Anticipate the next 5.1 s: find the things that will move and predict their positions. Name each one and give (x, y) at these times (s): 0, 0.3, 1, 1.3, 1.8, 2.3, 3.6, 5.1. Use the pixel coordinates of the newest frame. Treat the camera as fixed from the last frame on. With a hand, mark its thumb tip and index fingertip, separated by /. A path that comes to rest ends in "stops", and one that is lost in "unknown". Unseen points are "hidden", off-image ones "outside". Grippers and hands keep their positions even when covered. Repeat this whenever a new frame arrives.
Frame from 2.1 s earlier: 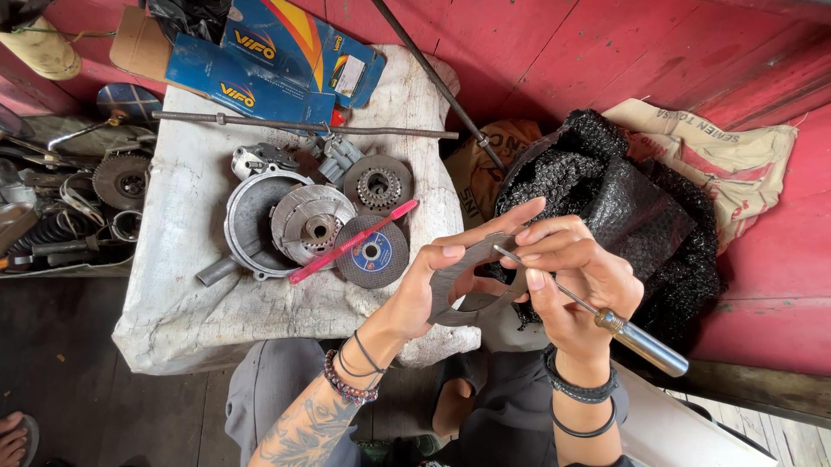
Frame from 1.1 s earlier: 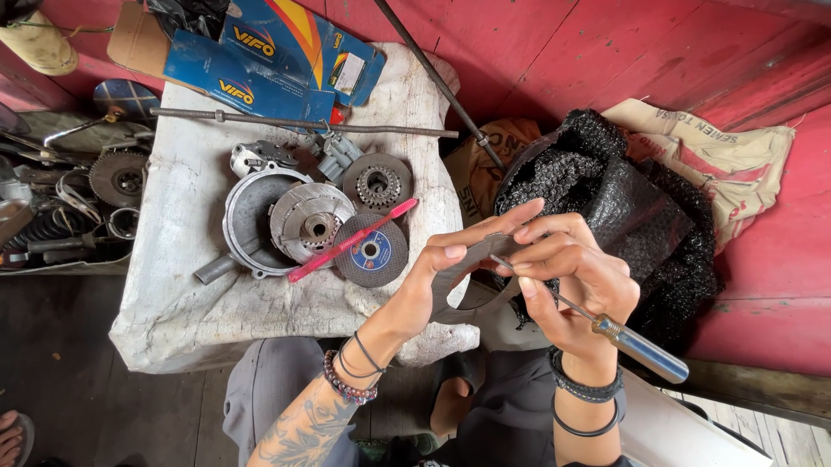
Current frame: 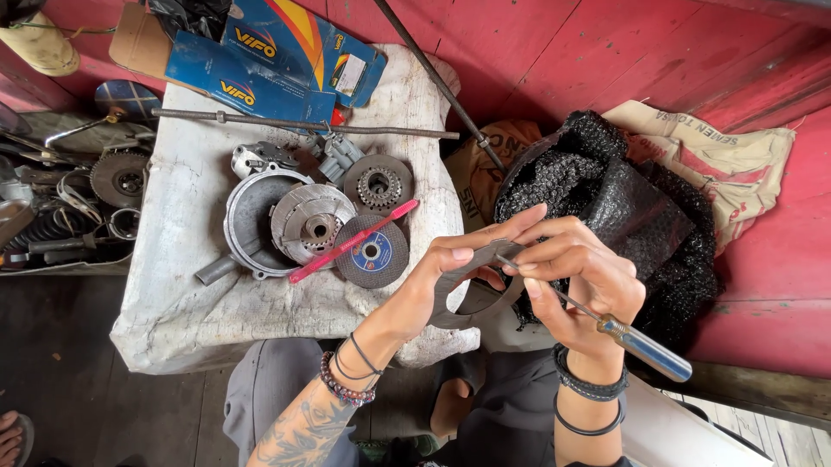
dark ring-shaped clutch plate: (475, 283) (476, 284) (461, 284) stops
screwdriver with blue and amber handle: (601, 320) (600, 322) (589, 320) (583, 320) (589, 325) (585, 323) (584, 325) (585, 331)
right hand: (523, 273)/(520, 273) (525, 273)/(520, 270) (516, 273)/(514, 271) (501, 281)/(501, 282) (513, 278)/(512, 279) (510, 273)/(507, 276) stops

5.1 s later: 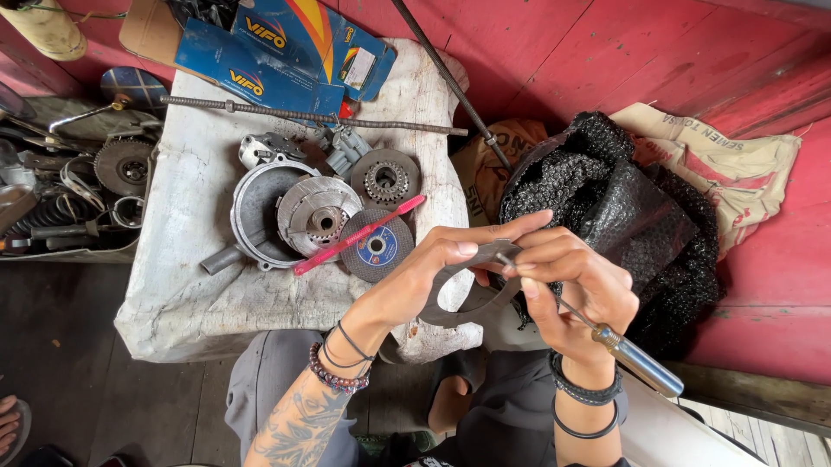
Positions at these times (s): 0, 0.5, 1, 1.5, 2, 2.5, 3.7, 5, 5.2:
screwdriver with blue and amber handle: (595, 330) (601, 334) (601, 334) (598, 334) (594, 331) (598, 334) (590, 334) (592, 343) (585, 343)
left hand: (481, 251)/(547, 213) (476, 252)/(545, 216) (480, 255)/(547, 221) (475, 253)/(545, 219) (477, 260)/(550, 224) (476, 262)/(555, 228) (471, 262)/(551, 227) (481, 261)/(533, 248) (482, 248)/(531, 237)
right hand: (523, 270)/(514, 271) (520, 276)/(514, 279) (521, 281)/(515, 284) (519, 276)/(513, 279) (512, 284)/(511, 284) (537, 279)/(532, 271) (531, 275)/(535, 272) (531, 287)/(534, 290) (522, 287)/(532, 295)

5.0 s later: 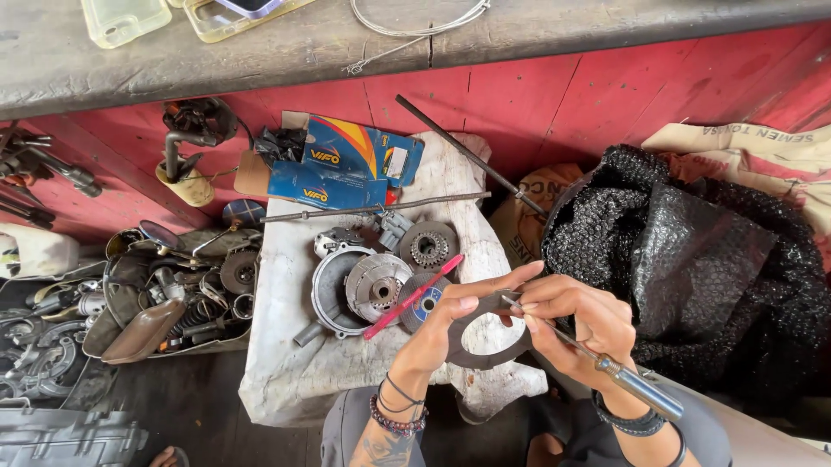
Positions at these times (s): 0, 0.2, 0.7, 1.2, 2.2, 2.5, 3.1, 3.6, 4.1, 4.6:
left hand: (479, 299)/(535, 282) (478, 287)/(531, 272) (474, 293)/(530, 262) (474, 299)/(529, 282) (471, 293)/(523, 266) (474, 295)/(531, 261) stops

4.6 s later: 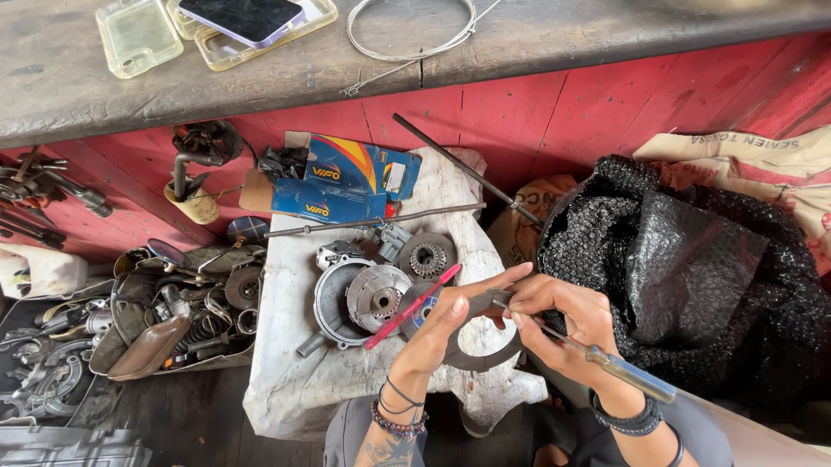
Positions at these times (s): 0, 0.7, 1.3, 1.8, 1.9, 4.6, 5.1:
dark ring-shaped clutch plate: (483, 331) (482, 331) (480, 333) (483, 333) (484, 333) (507, 342) (496, 343)
screwdriver with blue and amber handle: (587, 350) (587, 347) (588, 351) (590, 347) (589, 346) (576, 328) (571, 322)
left hand: (464, 300)/(524, 268) (462, 301)/(526, 269) (464, 298)/(525, 271) (465, 298)/(529, 269) (466, 302)/(528, 269) outside (462, 348)/(445, 346)

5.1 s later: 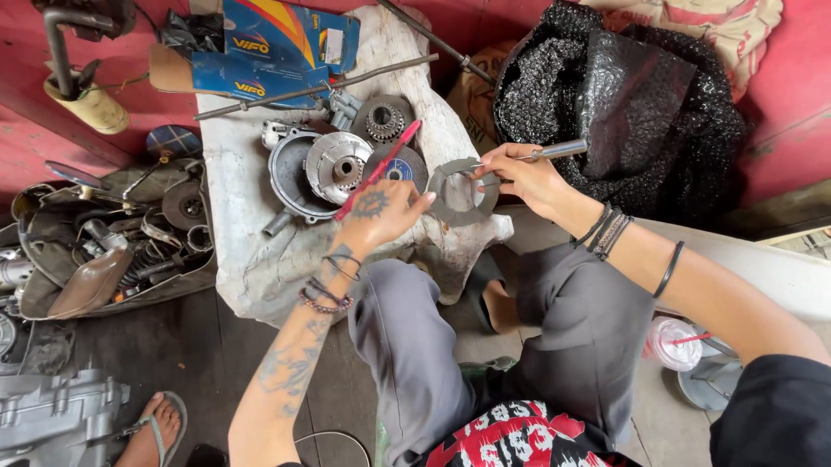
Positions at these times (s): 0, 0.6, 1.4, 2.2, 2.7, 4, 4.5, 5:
dark ring-shaped clutch plate: (462, 192) (444, 204) (455, 197) (456, 197) (459, 193) (466, 209) stops
screwdriver with blue and amber handle: (530, 157) (538, 167) (501, 127) (501, 134) (504, 121) (511, 126) stops
left hand: (430, 200)/(414, 206) (420, 188)/(422, 189) (491, 217)/(491, 198) (497, 216)/(491, 194) (496, 197)/(494, 191) (503, 211)/(499, 200) stops
right hand: (481, 162)/(478, 161) (490, 157)/(487, 154) (468, 125)/(461, 156) (464, 131)/(459, 157) (471, 122)/(461, 159) (478, 134)/(464, 154) (478, 139)/(464, 159) (477, 144)/(465, 159)

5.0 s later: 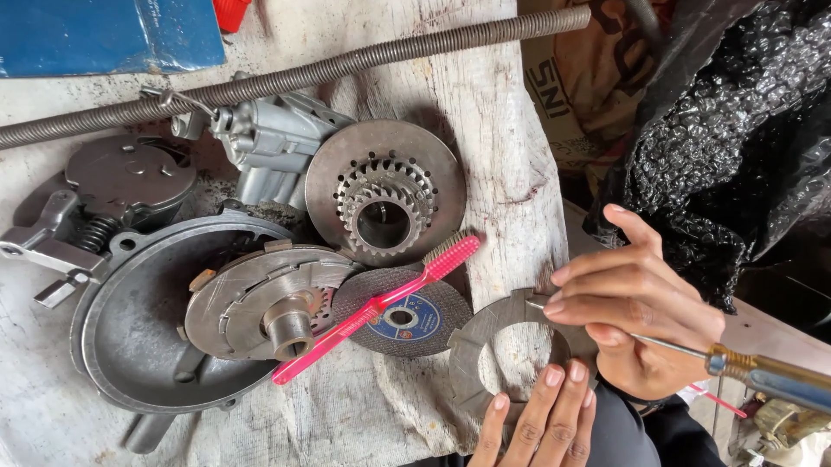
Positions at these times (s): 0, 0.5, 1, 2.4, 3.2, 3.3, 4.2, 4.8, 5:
screwdriver with blue and amber handle: (712, 358) (709, 371) (713, 358) (711, 386) (708, 375) (710, 367) (708, 359) stops
right hand: (602, 325)/(555, 318) (601, 343)/(553, 326) (604, 322)/(554, 320) (589, 345)/(559, 337) (592, 335)/(558, 333) (591, 331)/(555, 328) (598, 339)/(557, 337) (601, 328)/(557, 329) (604, 328)/(556, 322)

